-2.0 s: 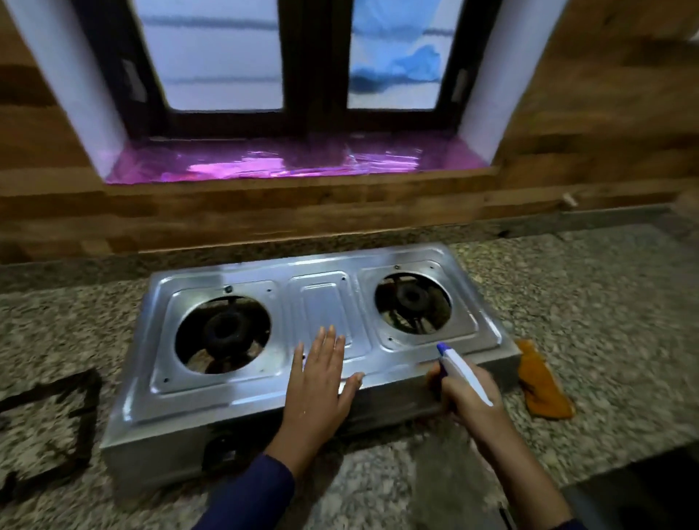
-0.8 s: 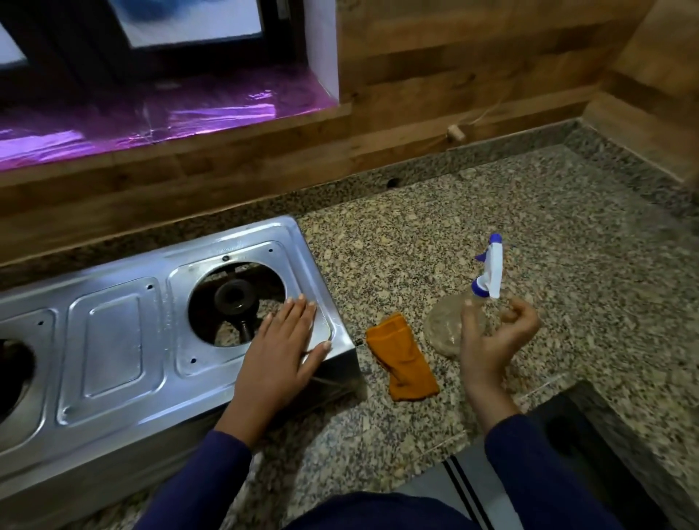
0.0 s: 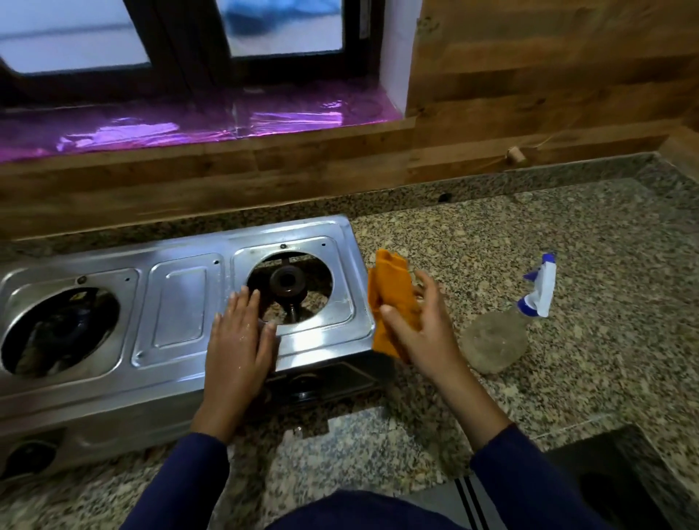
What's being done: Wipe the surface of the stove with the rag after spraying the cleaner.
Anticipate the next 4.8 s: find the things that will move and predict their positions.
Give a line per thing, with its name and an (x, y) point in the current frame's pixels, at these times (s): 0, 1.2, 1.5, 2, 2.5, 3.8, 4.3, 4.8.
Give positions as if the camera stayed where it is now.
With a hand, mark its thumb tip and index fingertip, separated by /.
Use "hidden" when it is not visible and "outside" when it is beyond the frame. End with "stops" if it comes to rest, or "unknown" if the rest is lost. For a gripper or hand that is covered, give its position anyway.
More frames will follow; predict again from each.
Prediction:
orange rag: (392, 301) (222, 246) (242, 238) (290, 228) (224, 327) (341, 318) (347, 307) (212, 274)
left hand: (271, 323)/(257, 292) (218, 323)/(195, 295) (212, 334)/(197, 303) (209, 333)/(196, 298) (151, 313)/(170, 296) (172, 326)/(188, 306) (166, 338)/(168, 310) (109, 377)/(130, 347)
right hand: (387, 303)/(412, 271) (199, 262)/(216, 231) (231, 246)/(238, 219) (273, 232)/(294, 211) (224, 346)/(215, 315) (325, 328)/(335, 299) (324, 321)/(344, 294) (184, 288)/(214, 258)

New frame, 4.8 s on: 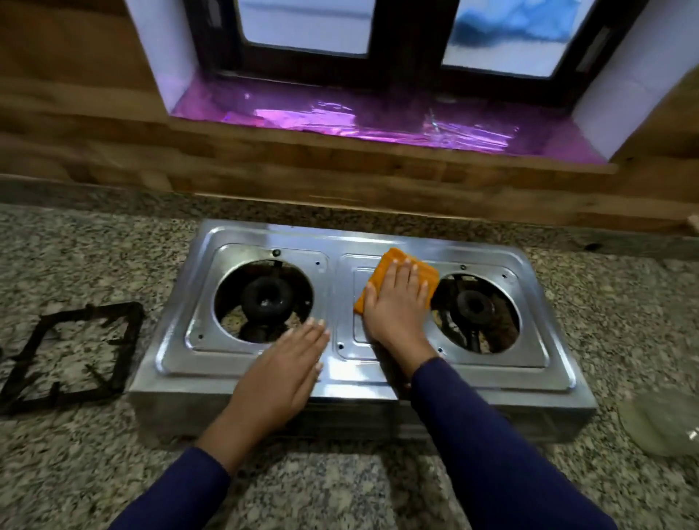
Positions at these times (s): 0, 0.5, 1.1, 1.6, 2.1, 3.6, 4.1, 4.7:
orange rag: (396, 278) (324, 256) (323, 354) (310, 233) (205, 243) (232, 362) (250, 356) (208, 239)
left hand: (320, 361)/(326, 333) (314, 363)/(321, 332) (180, 343)/(176, 314) (168, 347)/(163, 313) (164, 344)/(154, 307) (114, 307)/(176, 289) (84, 310)/(159, 287) (33, 369)/(126, 349)
right hand: (372, 285)/(398, 262) (314, 269)/(312, 243) (304, 368)/(310, 323) (292, 232)/(307, 213) (179, 257)/(195, 229) (205, 405)/(216, 366) (215, 394)/(239, 345) (179, 252)/(196, 225)

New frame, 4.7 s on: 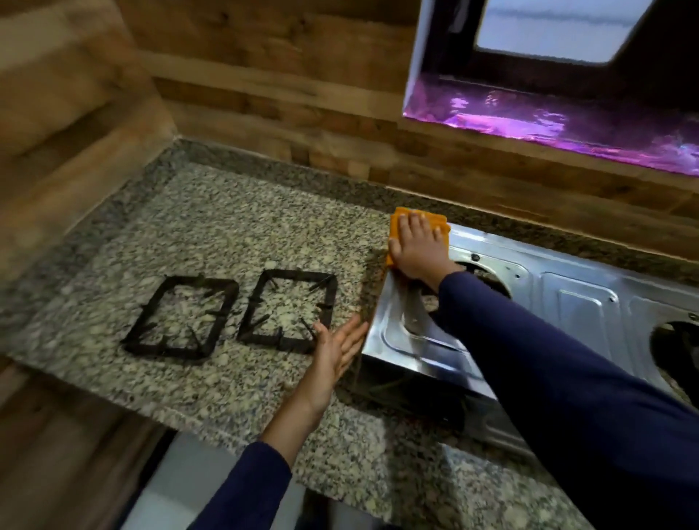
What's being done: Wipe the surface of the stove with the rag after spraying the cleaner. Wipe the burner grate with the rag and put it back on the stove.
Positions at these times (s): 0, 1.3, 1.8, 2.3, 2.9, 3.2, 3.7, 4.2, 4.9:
orange rag: (416, 232) (316, 343) (262, 339) (301, 288) (298, 264) (392, 245) (679, 298) outside outside
black square burner grate: (289, 310) (297, 310) (302, 307) (276, 298) (279, 274) (344, 284) (585, 370) (695, 392) outside
left hand: (321, 317)/(360, 316) (260, 308)/(250, 314) (274, 287)/(274, 311) (235, 281)/(230, 288) (227, 259)/(230, 249) (296, 264)/(302, 265) (577, 322)/(581, 328) outside/(695, 387) outside
right hand: (392, 239)/(404, 216) (301, 373)/(297, 339) (265, 345)/(264, 324) (317, 308)/(310, 283) (314, 231)/(322, 227) (418, 203)/(429, 187) (662, 261)/(672, 227) outside outside

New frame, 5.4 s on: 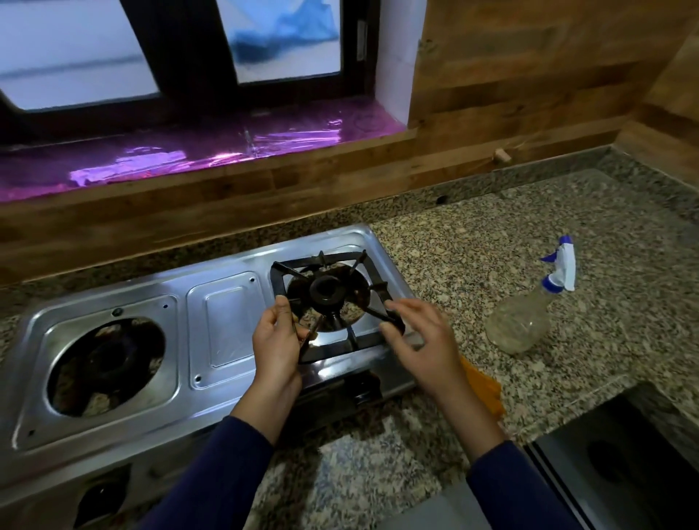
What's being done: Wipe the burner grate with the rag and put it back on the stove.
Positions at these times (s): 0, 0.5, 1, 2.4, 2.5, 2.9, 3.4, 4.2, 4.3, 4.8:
orange rag: (483, 389) (483, 389) (483, 389) (463, 387) (463, 392) (360, 330) outside outside outside outside
black square burner grate: (333, 303) (326, 288) stops
left hand: (281, 296)/(297, 313) (286, 273)/(301, 288) (297, 292)/(287, 298) (346, 342)/(337, 318) (343, 340)/(337, 318) (175, 358)/(186, 335) outside outside outside outside
right hand: (386, 323)/(387, 302) (374, 293)/(368, 292) (368, 294)/(364, 293) (454, 388)/(461, 368) (468, 387)/(467, 371) (375, 327)/(375, 308) outside outside outside outside

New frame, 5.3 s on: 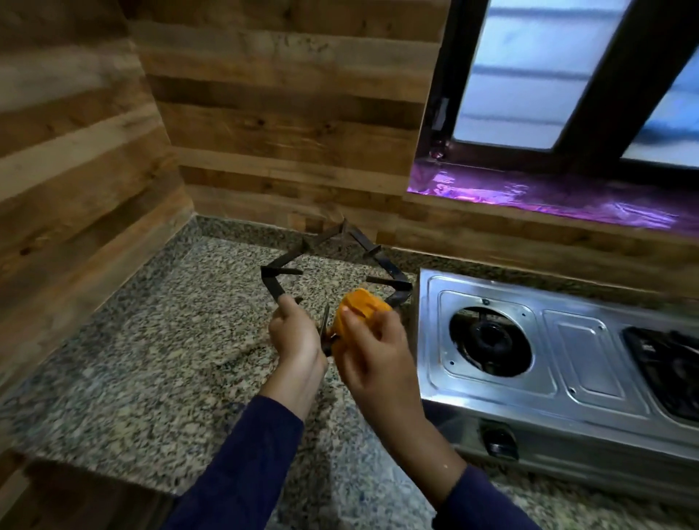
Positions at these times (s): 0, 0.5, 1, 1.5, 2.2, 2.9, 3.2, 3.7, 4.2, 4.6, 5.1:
orange rag: (358, 313) (423, 284) (427, 262) (398, 296) (424, 336) (631, 318) (646, 368) outside outside outside outside
black square burner grate: (335, 286) (333, 296) (359, 316) (360, 320) (381, 319) (566, 322) (585, 329) (578, 328) (590, 362) (553, 366) (495, 342)
left hand: (282, 295)/(306, 309) (281, 296)/(297, 316) (318, 301)/(323, 332) (334, 298)/(332, 326) (339, 290)/(338, 320) (599, 311)/(575, 334) (623, 333)/(630, 354) (618, 338)/(628, 353) (624, 368)/(629, 381) (584, 368)/(588, 379) (516, 326)/(511, 331)
right hand: (344, 344)/(345, 306) (433, 284)/(433, 251) (427, 243)/(431, 233) (416, 273)/(405, 268) (435, 324)/(431, 313) (678, 305)/(668, 289) outside outside outside (677, 421)/(669, 410) (585, 371)/(580, 371)

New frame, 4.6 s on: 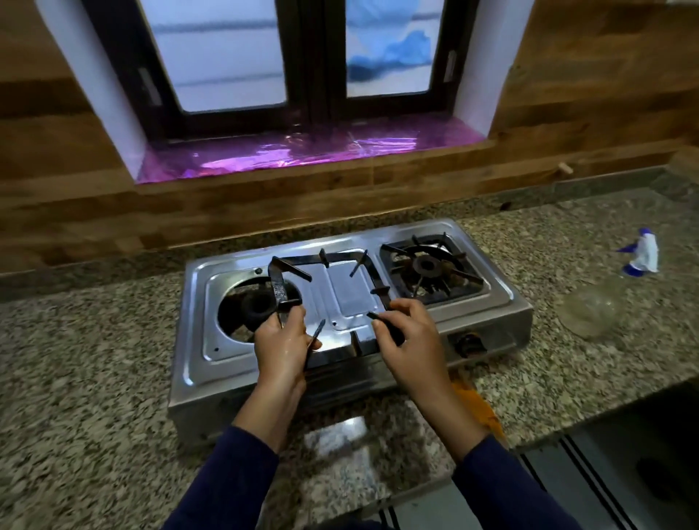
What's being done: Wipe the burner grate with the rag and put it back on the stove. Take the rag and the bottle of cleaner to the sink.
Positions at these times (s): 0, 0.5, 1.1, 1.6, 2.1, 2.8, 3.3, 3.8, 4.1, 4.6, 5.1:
orange rag: (478, 408) (478, 408) (478, 408) (478, 408) (478, 408) (478, 408) (478, 408) (478, 408) (478, 408) (468, 413) (464, 407)
black square burner grate: (331, 306) (275, 303) (261, 299) (265, 324) (272, 320) (270, 309) (264, 307) stops
left hand: (300, 308)/(303, 317) (235, 293)/(237, 299) (207, 293)/(190, 267) (209, 331)/(206, 322) (219, 330)/(216, 330) (230, 329)/(225, 329) (224, 332)/(221, 330) (223, 335)/(220, 337) (227, 335)/(222, 336) (399, 408)/(403, 394) (496, 400)/(479, 406)
right hand: (377, 321)/(376, 313) (318, 307)/(318, 308) (298, 297)/(298, 302) (301, 299)/(297, 296) (299, 288)/(297, 287) (297, 278)/(286, 276) (296, 281)/(283, 263) (299, 327)/(290, 304) (299, 326)/(294, 302) (481, 408)/(475, 397) (492, 398)/(499, 406)

